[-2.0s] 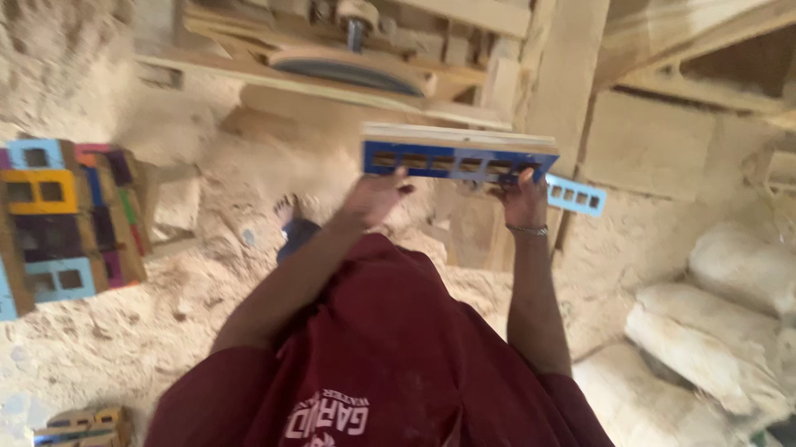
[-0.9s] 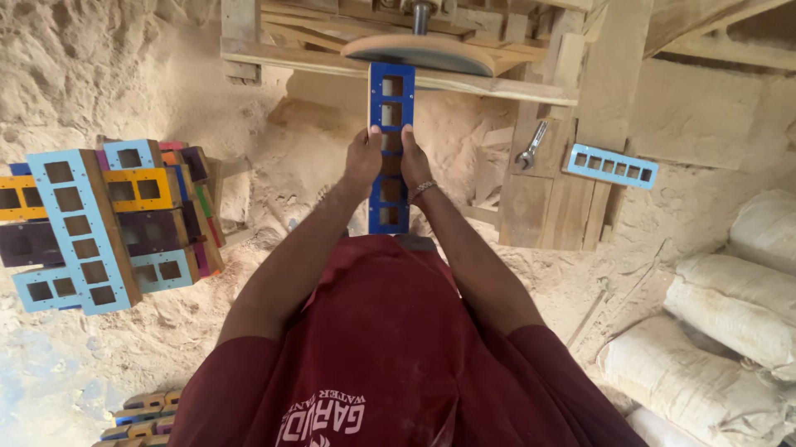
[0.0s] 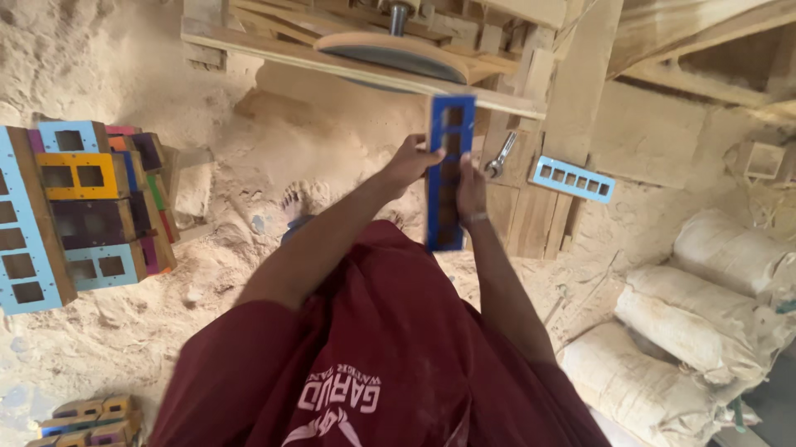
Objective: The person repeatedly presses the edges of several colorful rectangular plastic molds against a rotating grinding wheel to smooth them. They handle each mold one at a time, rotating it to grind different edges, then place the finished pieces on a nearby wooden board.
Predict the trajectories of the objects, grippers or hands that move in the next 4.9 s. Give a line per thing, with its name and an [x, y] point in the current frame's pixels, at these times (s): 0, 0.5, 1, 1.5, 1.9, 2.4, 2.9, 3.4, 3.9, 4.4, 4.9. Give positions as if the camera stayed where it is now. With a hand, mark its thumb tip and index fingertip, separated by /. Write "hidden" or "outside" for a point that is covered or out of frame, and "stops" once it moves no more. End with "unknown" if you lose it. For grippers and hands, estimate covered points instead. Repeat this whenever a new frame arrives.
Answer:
dark blue six-hole mold: [448, 171] [348, 112] [302, 75] [443, 101] [508, 113] [439, 157] [393, 142] [386, 141] [455, 165] [451, 171] [458, 111]
left hand: [441, 150]/[432, 142] [311, 117]/[308, 107] [269, 76]/[273, 72] [414, 106]/[396, 107] [475, 118]/[464, 113] [423, 169]/[418, 143] [383, 121]/[390, 128] [378, 118]/[383, 123] [452, 140]/[446, 147] [424, 155]/[419, 147] [404, 92]/[424, 97]
right hand: [463, 152]/[445, 162] [426, 131]/[412, 142] [392, 88]/[376, 111] [521, 107]/[503, 129] [583, 129]/[556, 138] [456, 141]/[471, 121] [414, 106]/[392, 120] [409, 102]/[390, 123] [481, 126]/[457, 141] [497, 164]/[502, 156] [525, 116]/[504, 130]

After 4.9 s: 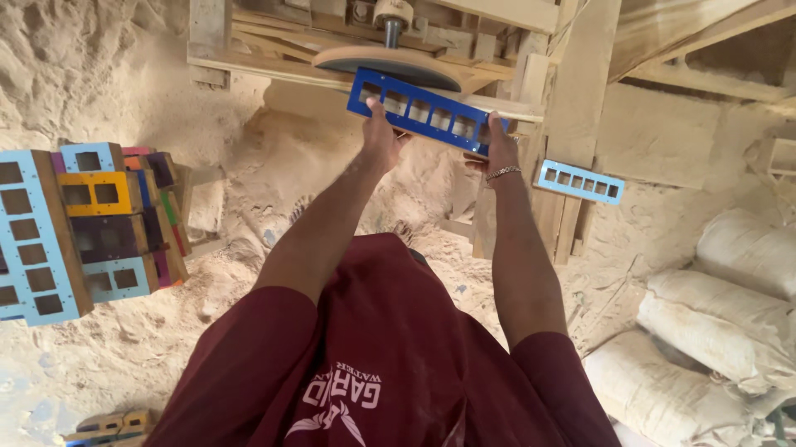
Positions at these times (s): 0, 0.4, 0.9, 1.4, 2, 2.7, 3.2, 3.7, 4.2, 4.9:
dark blue six-hole mold: [428, 114] [385, 155] [396, 174] [353, 160] [341, 150] [340, 142] [324, 133] [400, 152] [391, 132] [366, 166]
left hand: [372, 98]/[395, 101] [361, 102]/[379, 114] [387, 153]/[391, 139] [303, 197]/[307, 198] [291, 185]/[300, 187] [291, 183]/[303, 188] [250, 134]/[244, 129] [351, 129]/[354, 128] [336, 97]/[358, 103] [355, 156]/[358, 130]
right hand: [495, 116]/[477, 131] [442, 206]/[410, 212] [409, 179]/[423, 152] [402, 118]/[384, 124] [381, 98]/[367, 114] [376, 87]/[368, 109] [387, 132]/[391, 131] [453, 168]/[449, 172] [446, 145]/[438, 162] [388, 185]/[409, 150]

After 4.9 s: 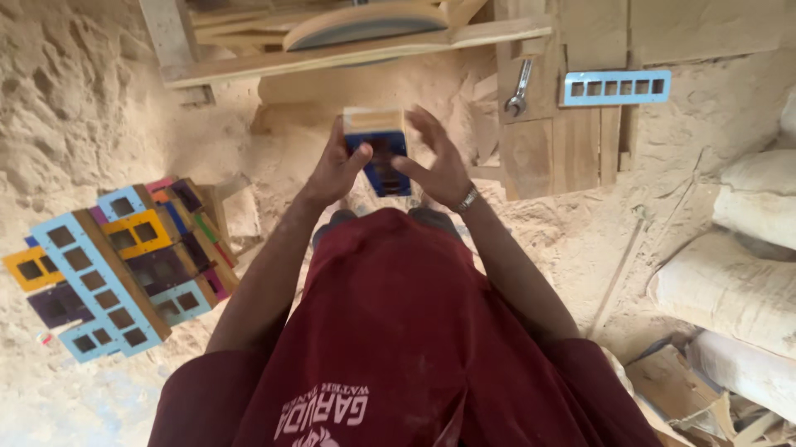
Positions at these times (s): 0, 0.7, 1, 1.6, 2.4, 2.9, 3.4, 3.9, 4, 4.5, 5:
dark blue six-hole mold: [379, 151] [345, 147] [328, 146] [308, 122] [380, 134] [291, 61] [368, 46] [489, 63] [522, 68] [737, 156] [687, 103]
left hand: [365, 145]/[363, 117] [314, 204]/[333, 203] [319, 200]/[343, 200] [277, 141]/[273, 140] [332, 171]/[330, 160] [253, 70]/[264, 81] [339, 68]/[341, 65] [428, 73]/[433, 76] [436, 90]/[441, 90] [413, 203]/[407, 197] [417, 230]/[407, 228]
right hand: [406, 165]/[420, 124] [386, 81]/[373, 95] [368, 70]/[386, 86] [403, 84]/[386, 94] [474, 130]/[451, 121] [394, 48]/[385, 56] [469, 47]/[458, 54] [569, 61]/[541, 64] [593, 92]/[555, 83] [594, 176]/[602, 182] [552, 151]/[562, 145]

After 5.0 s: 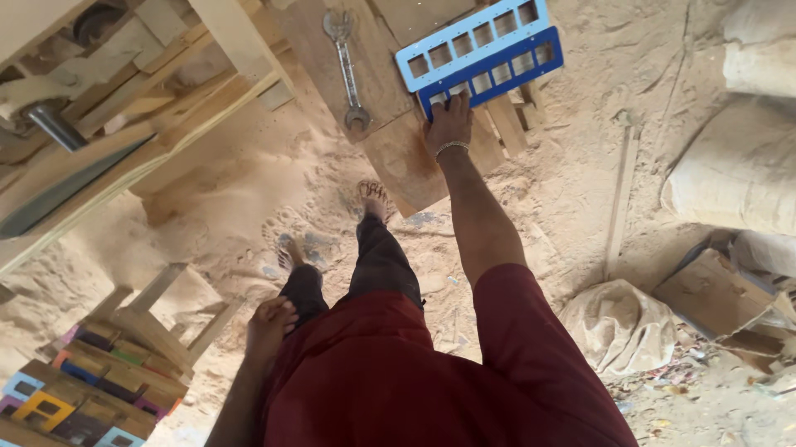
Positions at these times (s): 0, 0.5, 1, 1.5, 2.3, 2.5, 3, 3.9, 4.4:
dark blue six-hole mold: [490, 77] [462, 92] [433, 139] stops
light blue six-hole mold: outside outside outside [44, 433] [98, 369] [114, 370] [24, 285] [82, 237] [139, 183]
left hand: [286, 306]/[283, 299] [290, 315]/[286, 308] [97, 387]/[74, 396] [81, 399]/[80, 411] [114, 364]/[131, 353] [134, 342]/[136, 336] [63, 262]/[67, 262] [125, 217]/[130, 216] [169, 166]/[178, 170]
right hand: [427, 123]/[436, 109] [416, 132]/[425, 104] [298, 228]/[307, 211] [293, 264]/[302, 256] [201, 316]/[194, 280] [216, 302]/[217, 276] [118, 193]/[153, 223] [195, 137]/[221, 173] [256, 66]/[276, 108]

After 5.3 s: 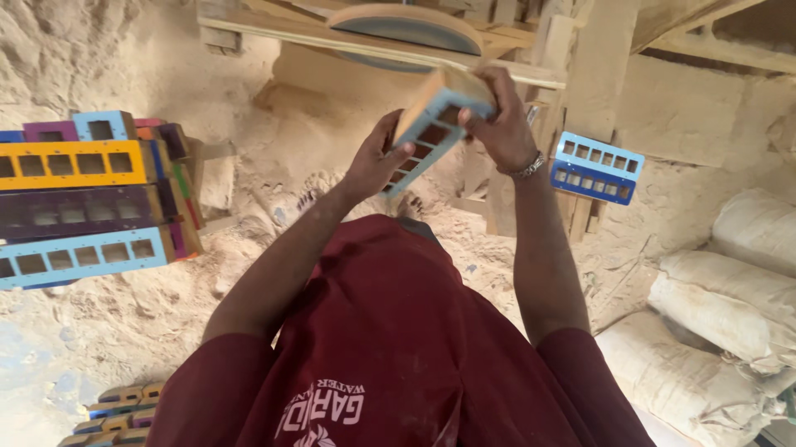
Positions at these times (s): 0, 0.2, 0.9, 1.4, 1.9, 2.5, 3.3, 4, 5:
light blue six-hole mold: [429, 134] [393, 142] [378, 133] [444, 142] [370, 143] [294, 45] [470, 87] [423, 133] [402, 128]
left hand: [408, 147]/[403, 117] [380, 131]/[382, 120] [363, 107]/[373, 120] [437, 117]/[433, 129] [331, 135]/[331, 129] [254, 50]/[254, 45] [439, 86]/[430, 87] [404, 151]/[396, 124] [392, 97]/[395, 113]
right hand: [458, 117]/[471, 86] [407, 110]/[398, 117] [394, 91]/[375, 120] [469, 104]/[444, 125] [443, 124]/[448, 115] [386, 54]/[370, 83] [553, 91]/[529, 116] [434, 128]/[451, 103] [423, 84]/[405, 110]

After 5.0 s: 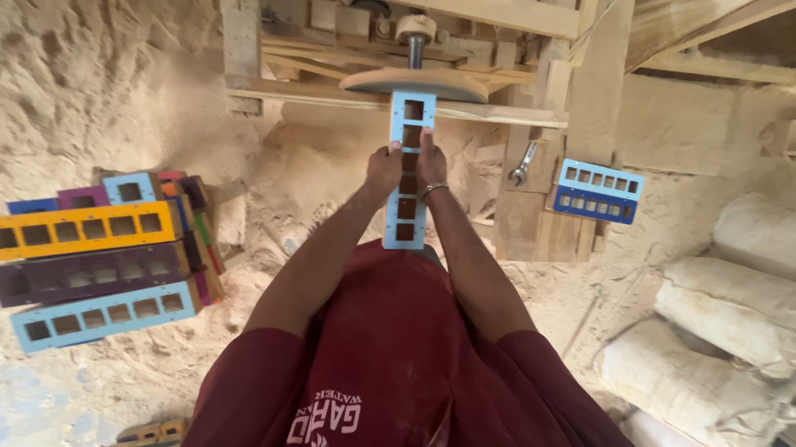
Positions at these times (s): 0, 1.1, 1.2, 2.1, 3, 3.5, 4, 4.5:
light blue six-hole mold: [409, 169] [438, 153] [440, 140] [411, 180] [374, 169] [351, 158] [368, 191] [425, 135]
left hand: [399, 141]/[403, 155] [394, 143]/[398, 140] [393, 129]/[399, 128] [400, 141]/[400, 131] [339, 221]/[345, 221] [300, 190]/[305, 196] [307, 180]/[298, 165] [385, 122]/[393, 126]
right hand: [429, 129]/[411, 151] [512, 166]/[490, 171] [514, 147]/[490, 153] [450, 222]/[440, 216] [408, 110]/[400, 124] [403, 109]/[399, 129] [432, 194]/[427, 187] [486, 144]/[478, 151]

